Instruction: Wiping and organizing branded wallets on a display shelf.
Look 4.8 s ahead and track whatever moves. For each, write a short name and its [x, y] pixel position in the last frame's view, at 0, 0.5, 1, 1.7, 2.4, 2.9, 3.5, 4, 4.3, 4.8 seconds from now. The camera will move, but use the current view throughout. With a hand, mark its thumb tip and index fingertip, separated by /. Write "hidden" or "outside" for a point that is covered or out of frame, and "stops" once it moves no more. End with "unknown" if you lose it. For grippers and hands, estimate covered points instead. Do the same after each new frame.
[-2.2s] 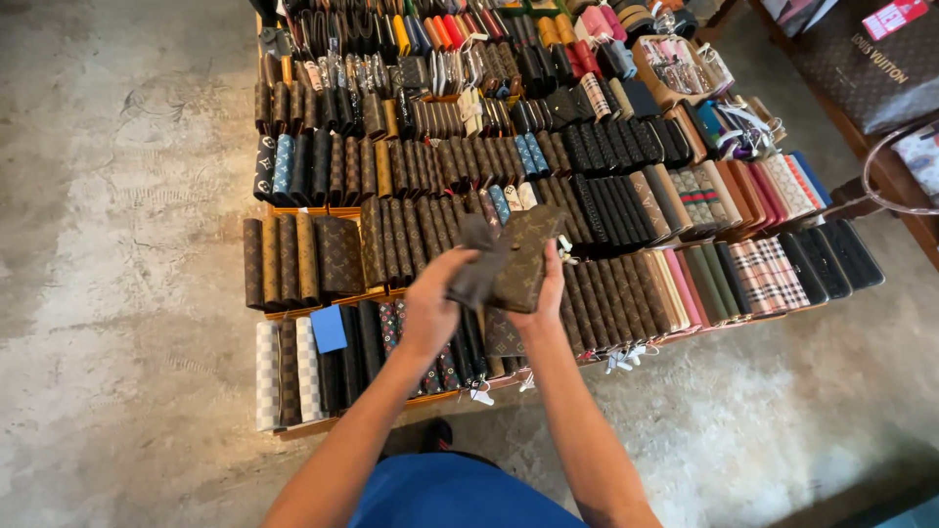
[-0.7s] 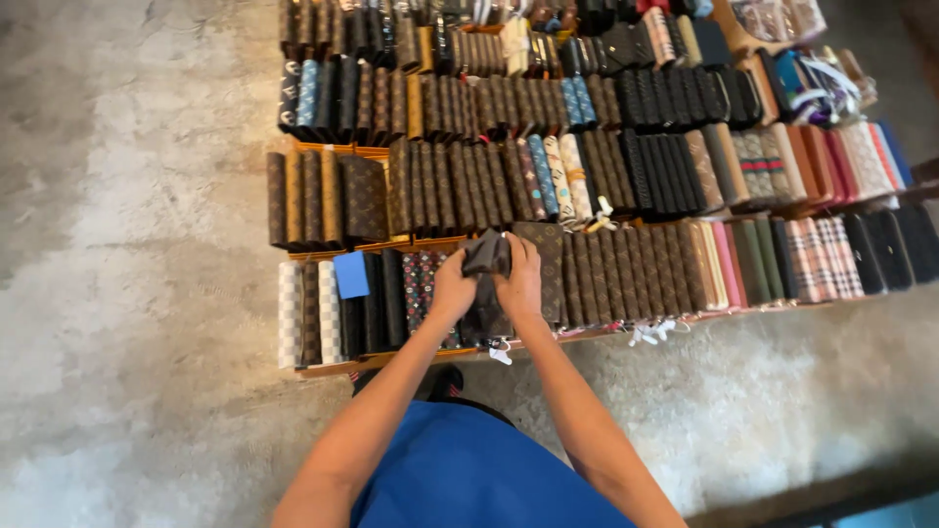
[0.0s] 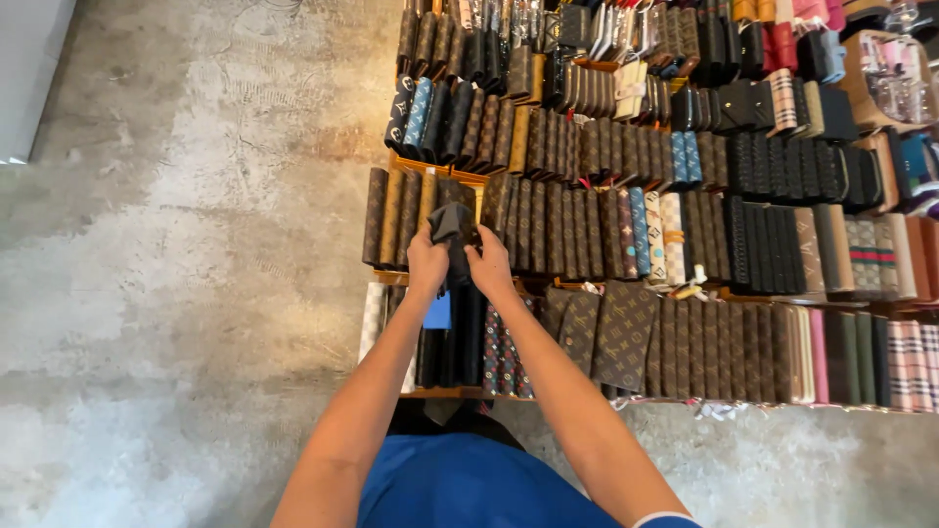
dark gray wiping cloth: [452, 229] [425, 203] [422, 204] [532, 232] [615, 256] [581, 275] [651, 245] [624, 300] [617, 303] [607, 270]
brown monogram long wallet: [459, 201] [466, 201] [476, 192] [527, 210] [602, 303] [650, 291] [603, 336] [658, 318] [662, 342] [668, 324]
left hand: [447, 239]/[444, 219] [415, 207]/[411, 200] [413, 203]/[410, 199] [508, 249]/[528, 213] [620, 287]/[609, 248] [566, 294]/[575, 271] [646, 278]/[644, 264] [611, 333]/[631, 298] [609, 329]/[616, 304] [597, 268]/[599, 245]
right hand: [467, 246]/[479, 224] [444, 240]/[466, 199] [457, 232]/[465, 193] [523, 266]/[558, 230] [638, 309]/[596, 279] [704, 304]/[665, 282] [651, 330]/[604, 312] [725, 317]/[669, 289] [724, 341]/[667, 316] [670, 326]/[662, 306]

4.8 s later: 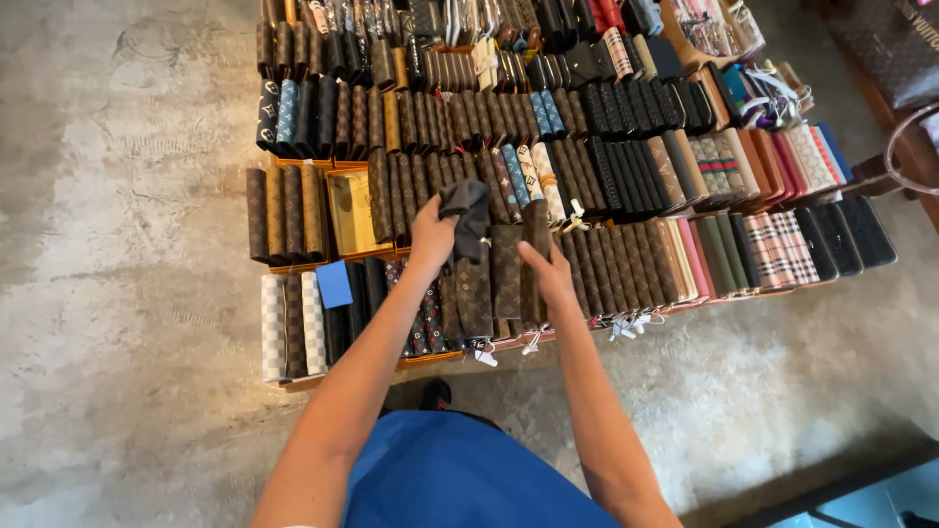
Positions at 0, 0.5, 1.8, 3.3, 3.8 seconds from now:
dark gray wiping cloth: [467, 214] [462, 237] [335, 179] [487, 219] [498, 260]
brown monogram long wallet: [536, 252] [517, 274] stops
tan and brown monogram wallet: [380, 195] [380, 195] [359, 183] [499, 278] [527, 260]
left hand: [456, 213]/[455, 193] [464, 249]/[459, 235] [359, 196]/[338, 183] [486, 275]/[483, 243] [508, 309]/[501, 280]
right hand: [523, 246]/[524, 236] [475, 257]/[474, 232] [388, 182]/[405, 174] [514, 240]/[477, 233] [543, 254]/[513, 243]

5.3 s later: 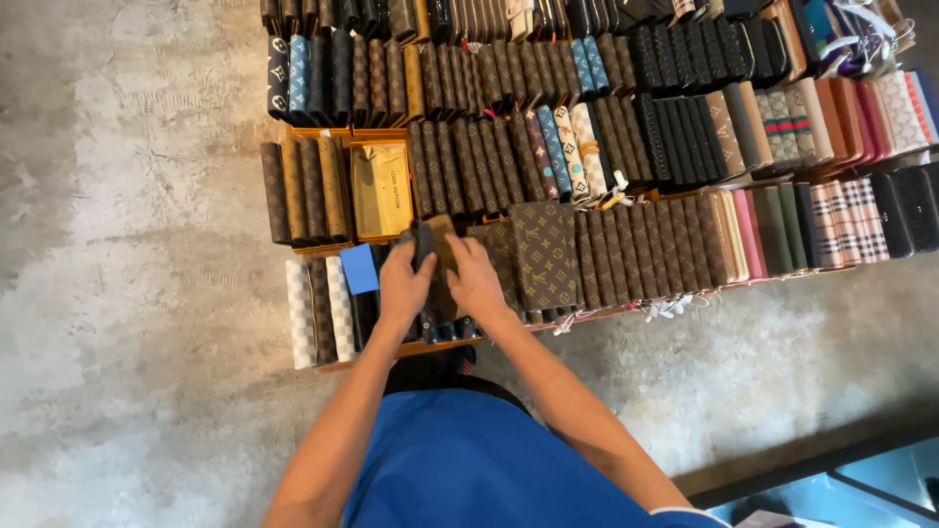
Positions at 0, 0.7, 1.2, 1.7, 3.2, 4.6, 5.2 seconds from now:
dark gray wiping cloth: [420, 246] [407, 176] [378, 162] [523, 149] [632, 197] [618, 169] [677, 188]
brown monogram long wallet: [420, 170] [420, 170] [412, 168] [509, 127] [615, 183] [589, 269] [629, 265]
left hand: [434, 256]/[422, 245] [428, 186]/[404, 180] [405, 174]/[387, 174] [533, 196]/[529, 158] [632, 253]/[630, 223] [594, 193]/[598, 187] [656, 237]/[655, 204]
right hand: [451, 272]/[451, 234] [448, 204]/[449, 163] [448, 203]/[448, 164] [545, 177]/[496, 163] [662, 191]/[613, 175] [628, 272]/[615, 208] [680, 230]/[646, 207]

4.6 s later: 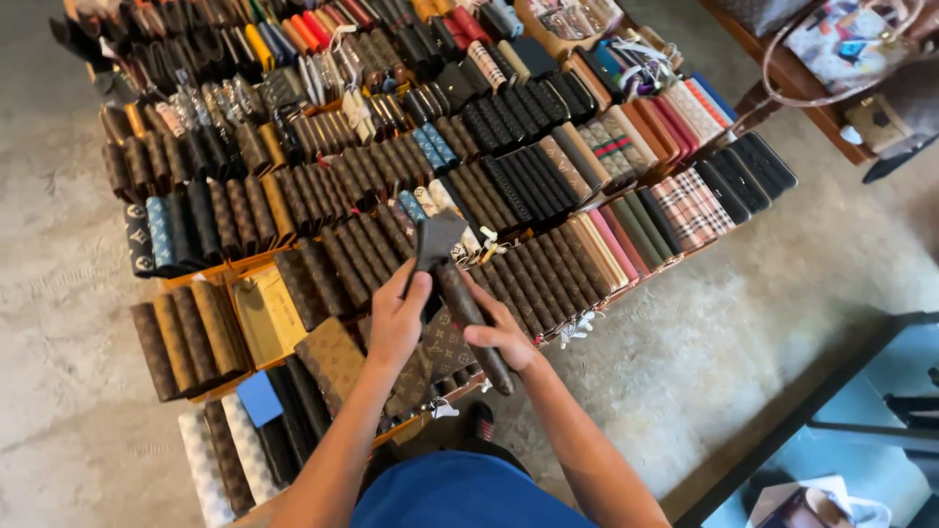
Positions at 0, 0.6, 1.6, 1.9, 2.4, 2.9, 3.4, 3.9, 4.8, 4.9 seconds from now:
dark gray wiping cloth: [436, 242] [502, 239] [448, 233] [321, 239] [257, 272] [224, 243] [361, 202] [412, 245] [485, 226] [476, 219]
brown monogram long wallet: [472, 323] [512, 305] [524, 281] stops
brown monogram flap wallet: hidden hidden hidden hidden [287, 267] [252, 256] [385, 289] [460, 253] [505, 296] [508, 289]
left hand: [418, 272]/[428, 261] [499, 288]/[492, 256] [456, 245]/[446, 233] [330, 244]/[317, 235] [299, 283]/[263, 280] [252, 261]/[215, 254] [359, 222]/[342, 200] [426, 272]/[430, 263] [487, 254]/[473, 230] [478, 236]/[483, 221]
right hand: [468, 337]/[459, 270] [521, 273]/[490, 259] [459, 251]/[455, 237] [339, 249]/[332, 230] [297, 271]/[309, 257] [288, 258]/[303, 246] [404, 249]/[365, 256] [495, 237]/[464, 237] [536, 280]/[502, 275] [545, 283]/[517, 274]

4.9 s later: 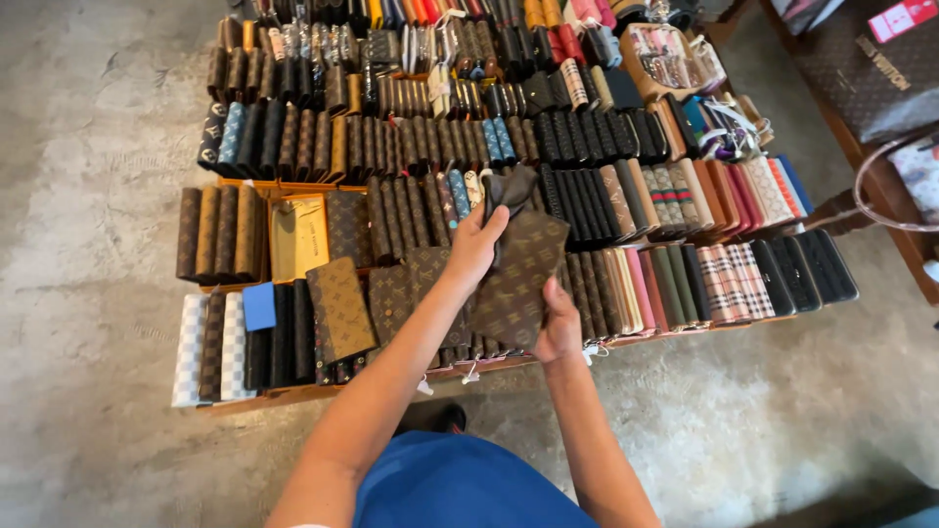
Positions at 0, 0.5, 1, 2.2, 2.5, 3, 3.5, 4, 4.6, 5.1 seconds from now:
dark gray wiping cloth: [506, 195] [527, 256] [536, 262] [288, 203] [281, 204] [265, 198] [367, 127] [391, 183] [469, 152] [495, 201]
brown monogram flap wallet: [518, 279] [567, 245] [554, 280] [565, 278] stops
brown monogram wallet with pink snap: [346, 224] [346, 224] [346, 224] [344, 210] [346, 210] [349, 211] [385, 220] [461, 186] [490, 243] [520, 240]
left hand: [503, 210]/[513, 200] [528, 271]/[523, 248] [530, 279]/[528, 258] [290, 211]/[283, 203] [279, 207]/[271, 200] [265, 196]/[260, 187] [373, 160]/[365, 129] [385, 188]/[394, 191] [483, 182]/[467, 160] [508, 210]/[512, 214]
right hand: [554, 278]/[530, 263] [591, 246]/[586, 236] [544, 294]/[557, 266] [316, 230]/[341, 194] [323, 231]/[339, 187] [342, 211]/[344, 185] [367, 241]/[394, 196] [466, 215]/[491, 166] [502, 237]/[473, 225] [546, 244]/[527, 233]

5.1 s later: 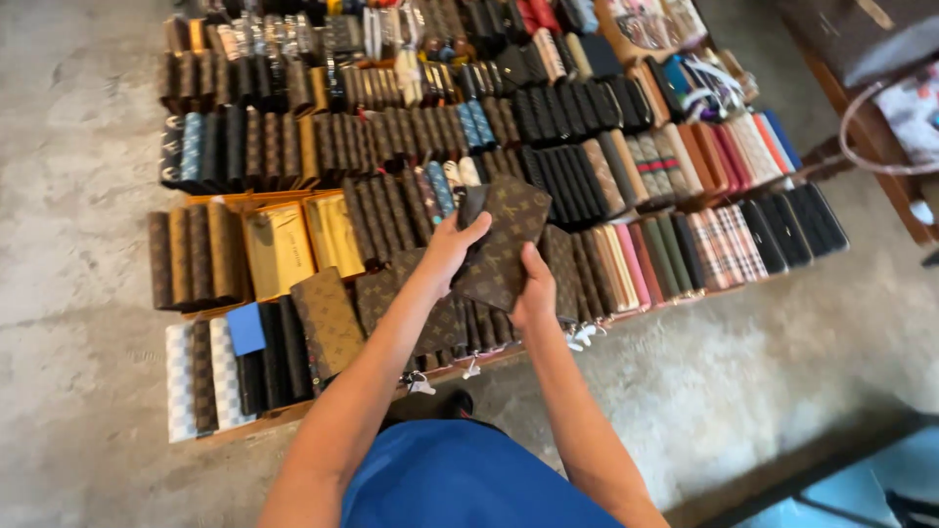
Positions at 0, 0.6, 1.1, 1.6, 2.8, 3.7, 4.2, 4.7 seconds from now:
dark gray wiping cloth: [472, 208] [562, 256] [554, 241] [356, 191] [338, 187] [503, 252] [535, 248] [514, 278]
brown monogram wallet with pink snap: [503, 242] [592, 257] [590, 273] stops
brown monogram wallet with pale pink lining: [357, 220] [357, 220] [357, 220] [357, 220] [376, 184] [529, 227] [550, 293] [557, 257]
left hand: [486, 217]/[491, 218] [582, 282]/[557, 271] [553, 256]/[549, 245] [370, 205]/[353, 189] [366, 215]/[340, 194] [504, 278]/[497, 244] [543, 292]/[536, 256] [522, 284]/[532, 279]
right hand: [529, 246]/[509, 235] [614, 258]/[623, 245] [558, 257]/[559, 235] [396, 218]/[391, 185] [396, 181]/[360, 186] [549, 236]/[526, 223] [571, 265]/[523, 248] [577, 252]/[556, 252]

